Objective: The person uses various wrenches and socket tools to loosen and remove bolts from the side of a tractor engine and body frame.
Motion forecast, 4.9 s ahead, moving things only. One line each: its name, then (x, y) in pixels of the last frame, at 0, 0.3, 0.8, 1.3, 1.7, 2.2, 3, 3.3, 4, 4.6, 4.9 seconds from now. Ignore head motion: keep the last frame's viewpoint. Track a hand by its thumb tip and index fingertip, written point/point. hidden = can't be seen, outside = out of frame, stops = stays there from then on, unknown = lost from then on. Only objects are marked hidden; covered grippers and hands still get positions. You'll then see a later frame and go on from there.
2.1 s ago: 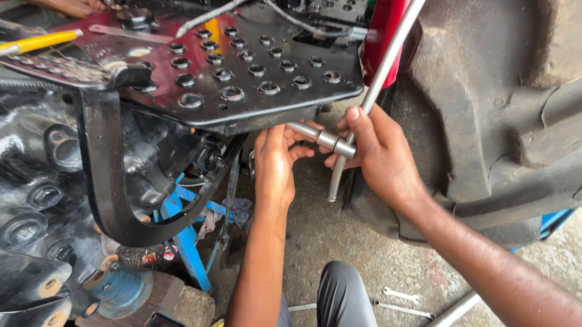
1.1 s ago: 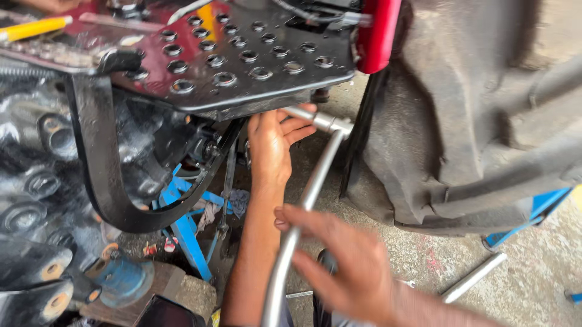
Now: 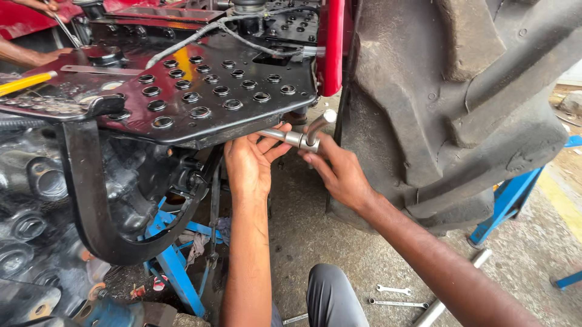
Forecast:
steel socket wrench with sliding bent handle and extension: (309, 142) (312, 136) (307, 132) (311, 130) (309, 135) (309, 136) (319, 132) (310, 141) (311, 143) (312, 133) (313, 141)
left hand: (239, 118)/(262, 113) (241, 115)/(261, 106) (244, 114)/(257, 105) (233, 117)/(253, 110) (230, 117)/(252, 109) (236, 115)/(256, 109) (242, 108)/(260, 100) (234, 118)/(255, 109) (232, 115)/(248, 109) (232, 112)/(250, 103) (231, 119)/(250, 111)
right hand: (308, 157)/(307, 135) (308, 181)/(309, 177) (292, 163)/(292, 147) (310, 130)/(313, 122) (303, 144)/(309, 129) (305, 155)/(307, 151) (322, 40)/(333, 67) (306, 147)/(313, 134) (283, 192)/(284, 173) (307, 135)/(325, 139) (303, 180)/(306, 177)

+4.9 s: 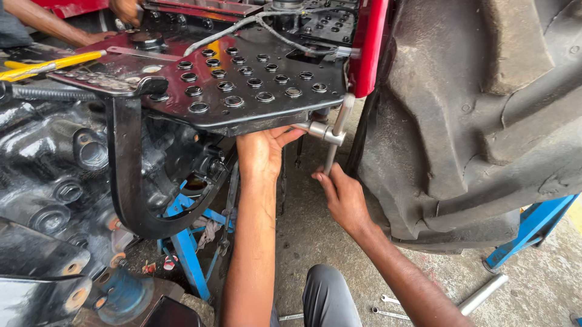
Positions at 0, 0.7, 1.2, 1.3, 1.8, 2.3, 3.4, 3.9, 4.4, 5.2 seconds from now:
steel socket wrench with sliding bent handle and extension: (334, 136) (338, 125) (334, 130) (333, 128) (337, 123) (337, 120) (339, 136) (334, 130) (328, 124) (327, 127)
left hand: (257, 106)/(275, 100) (256, 97)/(271, 90) (255, 94)/(273, 89) (254, 98)/(273, 92) (252, 94)/(266, 84) (257, 92)/(274, 85) (257, 100)/(273, 89) (246, 102)/(258, 94) (243, 98)/(258, 88) (247, 95)/(260, 87)
right hand: (319, 174)/(322, 172) (335, 58)/(347, 87) (326, 144)/(341, 130) (321, 162)/(322, 161) (318, 228)/(335, 186) (329, 67)/(341, 82) (331, 202)/(341, 205) (310, 221)/(315, 181) (346, 44)/(354, 61) (302, 205)/(306, 185)

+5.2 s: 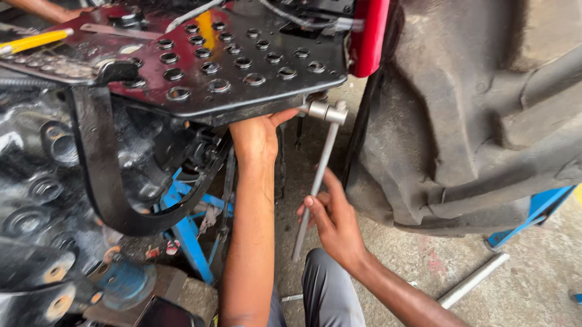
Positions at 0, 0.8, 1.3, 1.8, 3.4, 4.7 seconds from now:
steel socket wrench with sliding bent handle and extension: (335, 116) (339, 109) (334, 115) (338, 122) (338, 187) (329, 96)
left hand: (248, 84)/(262, 75) (249, 85)/(263, 75) (246, 87)/(263, 78) (249, 90)/(266, 82) (215, 105)/(218, 104) (198, 104)/(213, 104)
right hand: (310, 199)/(313, 179) outside/(349, 37) (330, 101)/(352, 112) (324, 159)/(331, 159) (346, 124)/(338, 136) (345, 117)/(348, 107)

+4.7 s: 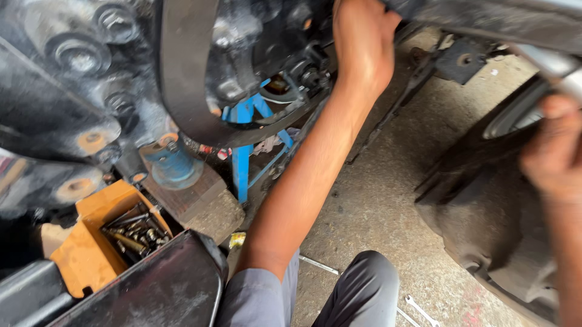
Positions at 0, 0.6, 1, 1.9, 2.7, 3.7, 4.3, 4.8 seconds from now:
steel socket wrench with sliding bent handle and extension: (559, 71) (567, 105) (548, 76) outside outside outside outside outside
left hand: outside (523, 124)/(530, 113) (526, 128)/(523, 135) (471, 182)/(461, 209) (460, 180)/(463, 189) (475, 53)/(490, 48) unknown
right hand: (530, 114)/(546, 101) (552, 90)/outside outside outside outside outside outside outside

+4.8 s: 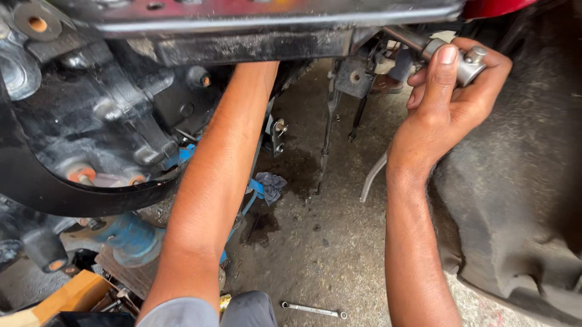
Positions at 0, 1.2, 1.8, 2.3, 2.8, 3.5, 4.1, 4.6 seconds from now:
steel socket wrench with sliding bent handle and extension: (464, 65) (478, 70) (412, 112) (471, 62) (470, 45) (469, 44) (454, 59) (418, 67)
right hand: (450, 50)/(450, 59) (455, 58)/(456, 65) (437, 78)/(422, 82) (427, 74)/(423, 63) (420, 55)/(432, 44) (435, 39)/(449, 31) (415, 62)/(431, 47) (409, 49)/(400, 44)

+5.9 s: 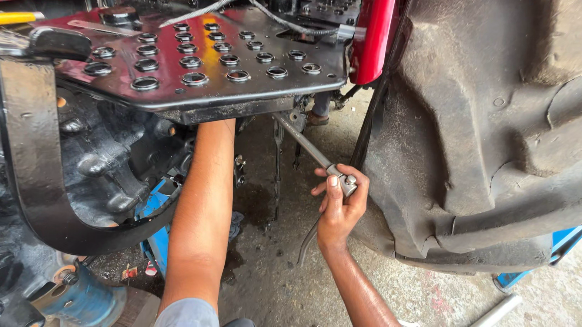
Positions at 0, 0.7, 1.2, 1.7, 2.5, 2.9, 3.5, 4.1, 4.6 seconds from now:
steel socket wrench with sliding bent handle and extension: (345, 183) (330, 197) (327, 195) (326, 196) (303, 221) (289, 257) (288, 257) (295, 235) (300, 238)
right hand: (335, 176)/(341, 167) (315, 183)/(320, 178) (314, 179)/(317, 174) (310, 180)/(313, 175) (285, 217)/(288, 211) (274, 257)/(276, 255) (273, 258)/(277, 252) (283, 233)/(283, 231) (288, 237)/(288, 232)

